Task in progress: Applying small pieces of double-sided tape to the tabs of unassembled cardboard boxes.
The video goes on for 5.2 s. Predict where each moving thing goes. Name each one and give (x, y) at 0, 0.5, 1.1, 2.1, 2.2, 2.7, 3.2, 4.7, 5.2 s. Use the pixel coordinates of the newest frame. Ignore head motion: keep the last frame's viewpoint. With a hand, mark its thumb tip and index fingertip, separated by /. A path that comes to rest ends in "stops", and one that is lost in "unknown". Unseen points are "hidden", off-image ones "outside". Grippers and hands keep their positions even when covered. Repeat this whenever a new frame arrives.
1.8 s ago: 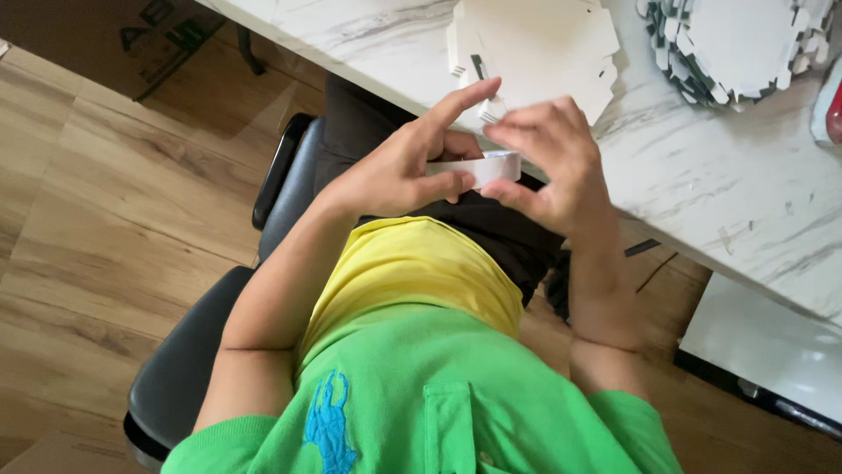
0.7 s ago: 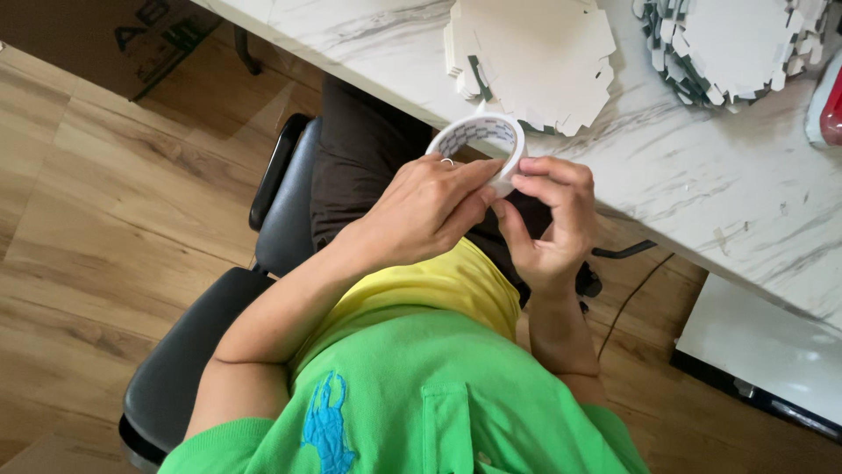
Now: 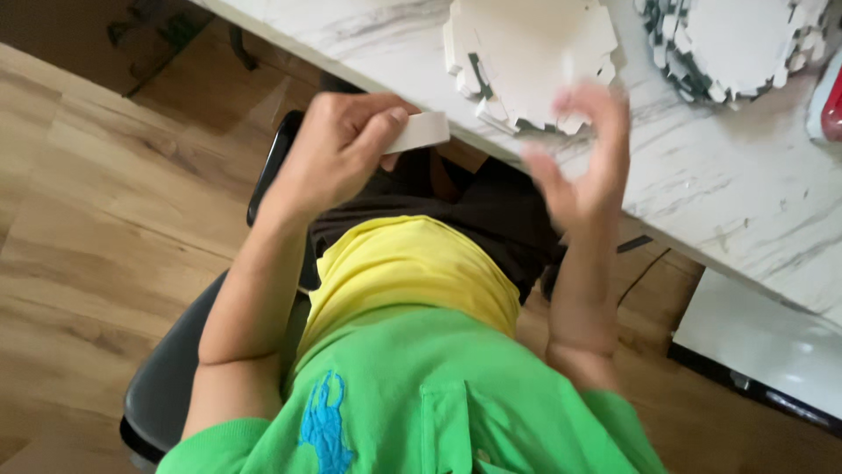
white double-sided tape roll: (414, 132) (414, 190) (447, 179) (449, 188) (450, 189) (459, 175) (452, 176) (407, 130) (414, 128)
white cardboard box blank with green tabs: (535, 55) (537, 55) (530, 59) (549, 69) (549, 71) (551, 71) (555, 75) (543, 90) (548, 87)
left hand: (399, 108)/(422, 138) (435, 143)/(430, 161) (453, 128)/(459, 96) (461, 140)/(464, 92) (461, 141)/(465, 92) (472, 123)/(472, 75) (475, 123)/(493, 67) (475, 84)/(475, 64) (480, 87)/(470, 72)
right hand: (527, 142)/(568, 94) (493, 88)/(504, 36) (517, 146)/(532, 112) (483, 92)/(499, 20) (483, 92)/(502, 23) (491, 85)/(515, 24) (507, 74)/(521, 21) (496, 65)/(511, 60) unknown

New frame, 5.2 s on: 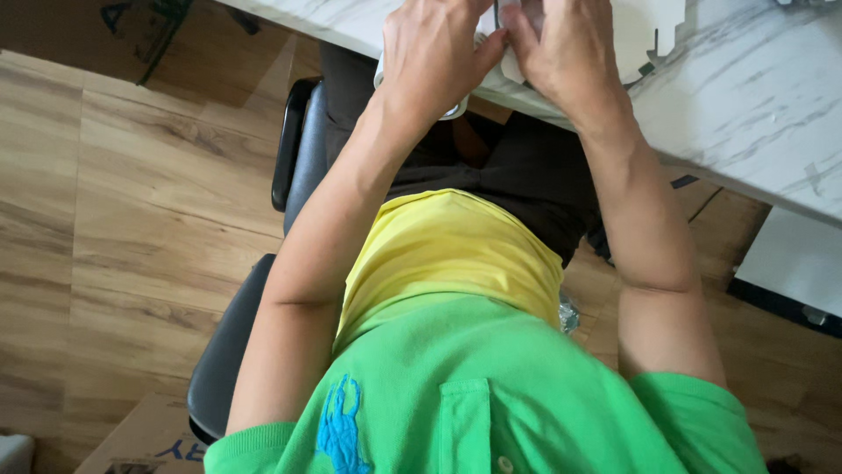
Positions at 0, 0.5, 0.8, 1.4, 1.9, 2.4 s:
white double-sided tape roll: (424, 95) (452, 99) (479, 153) (520, 155) (519, 166) (460, 51)
white cardboard box blank with green tabs: (585, 20) (590, 9) outside outside outside outside
left hand: (499, 32)/(485, 15) (474, 19)/outside (456, 107)/(491, 5) (536, 214)/(546, 188) (512, 189)/(504, 195) (467, 103)/(455, 76)

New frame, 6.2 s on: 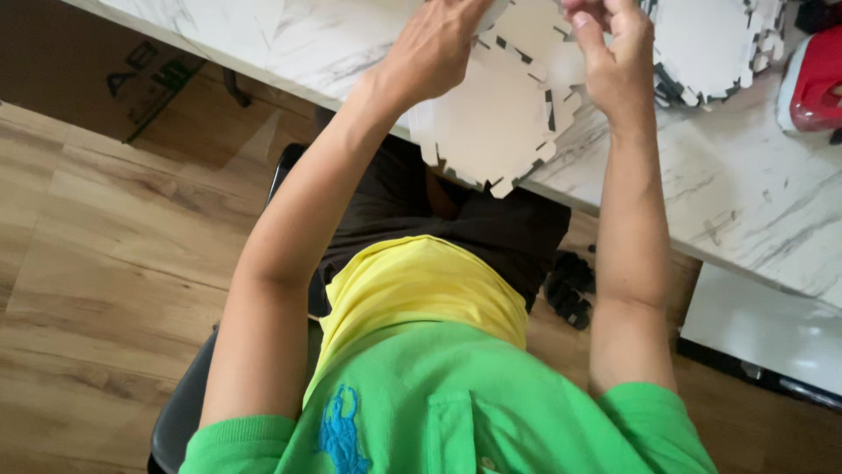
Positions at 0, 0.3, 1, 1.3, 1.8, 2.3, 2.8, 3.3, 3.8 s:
white double-sided tape roll: hidden (513, 16) (481, 90) (366, 143) (399, 198) (456, 183) (464, 174) (457, 178) (455, 174)
white cardboard box blank with green tabs: (484, 116) (484, 116) (484, 116) (484, 116) (486, 120) (531, 116) (539, 113) (531, 114) (531, 116)
left hand: (449, 24)/outside (509, 35)/(500, 20) (456, 93)/outside (348, 73)/(371, 81) (435, 139)/(425, 158) (466, 135)/(466, 132) (464, 141)/(459, 100) (461, 143)/(453, 93) (463, 131)/(454, 90)
right hand: (582, 14)/(567, 5) (523, 21)/outside (500, 109)/(504, 117) (471, 212)/(485, 122) (532, 175)/(530, 144) (492, 130)/(509, 71) (487, 130)/(508, 63) (486, 127)/(482, 72) (484, 131)/(477, 75)

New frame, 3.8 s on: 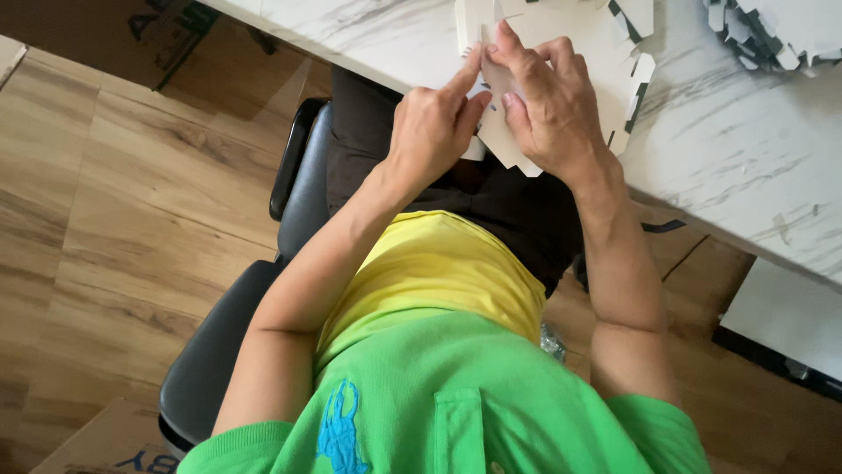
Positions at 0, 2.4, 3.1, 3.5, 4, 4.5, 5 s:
white double-sided tape roll: (472, 149) (438, 124) (477, 200) (477, 174) (510, 182) (497, 182) (413, 145)
left hand: (485, 97)/(477, 46) (486, 75)/(491, 39) (471, 216)/(451, 242) (491, 216)/(473, 217) (524, 236)/(546, 207) (522, 238)/(529, 211) (403, 123)/(381, 164)
right hand: (509, 99)/(502, 30) (520, 34)/(544, 25) (481, 219)/(492, 160) (487, 222)/(503, 213) (533, 227)/(554, 222) (518, 229)/(532, 231) (512, 191)/(565, 139)

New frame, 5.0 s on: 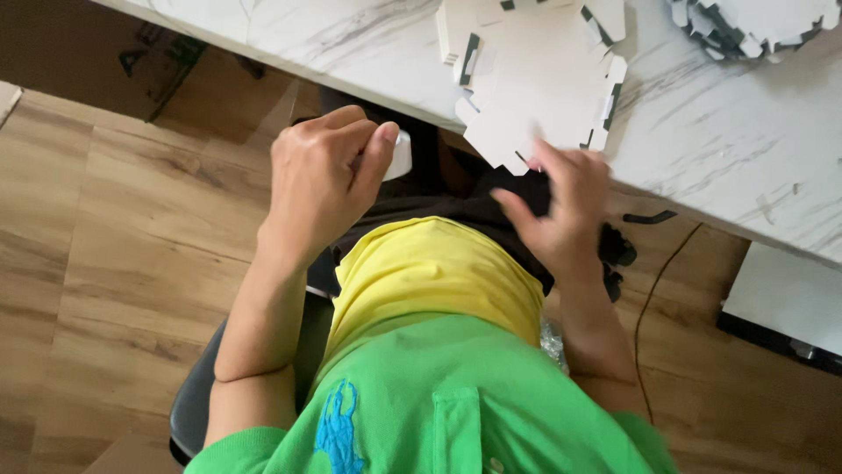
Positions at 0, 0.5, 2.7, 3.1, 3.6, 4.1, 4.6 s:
white double-sided tape roll: (396, 154) hidden (409, 145) (400, 147) (411, 210) (437, 213) hidden
white cardboard box blank with green tabs: (539, 84) (560, 38) (555, 53) (557, 38) outside outside outside
white cardboard box blank with green tabs: hidden hidden hidden (463, 11) (463, 11) (525, 25) (520, 35)
left hand: (385, 133)/(367, 173) (459, 125)/(444, 143) (490, 126)/(517, 71) (482, 143)/(513, 96) (441, 161)/(436, 142) (461, 177)/(455, 157) (472, 171)/(474, 121)
right hand: (495, 190)/(540, 138) (511, 84)/(529, 39) unknown

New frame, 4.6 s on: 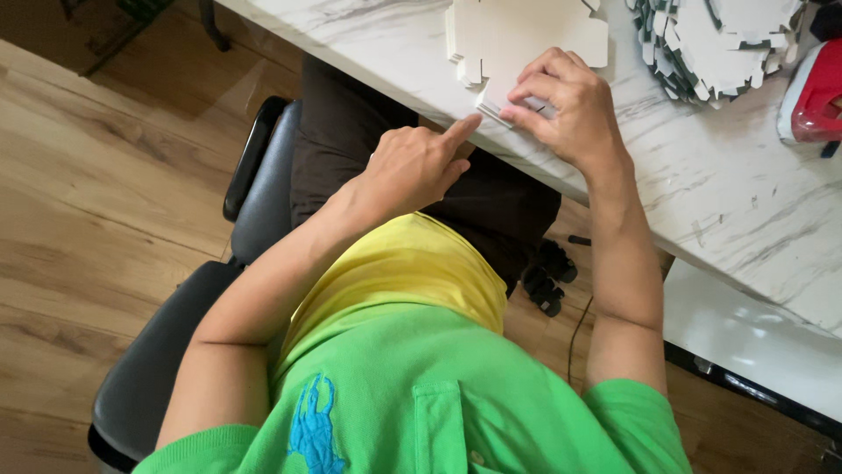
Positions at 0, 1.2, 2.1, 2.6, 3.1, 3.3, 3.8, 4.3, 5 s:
white double-sided tape roll: hidden (493, 187) (477, 148) (484, 147) (475, 155) (459, 163) (428, 156) (405, 151) (408, 152)
left hand: (463, 165)/(473, 116) (483, 196)/(495, 198) (498, 206)/(510, 181) (503, 206)/(520, 178) (502, 205)/(504, 184) (490, 192)/(478, 191) (485, 158)/(477, 143) (466, 138)/(510, 104) (468, 140)/(511, 106)
right hand: (499, 108)/(513, 99) (488, 209)/(494, 159) (513, 191)/(532, 182) (516, 195)/(531, 184) (501, 197)/(516, 198) (501, 190)/(506, 195) (513, 111)/(538, 64) (532, 78)/(539, 78) (512, 89)/(522, 92)

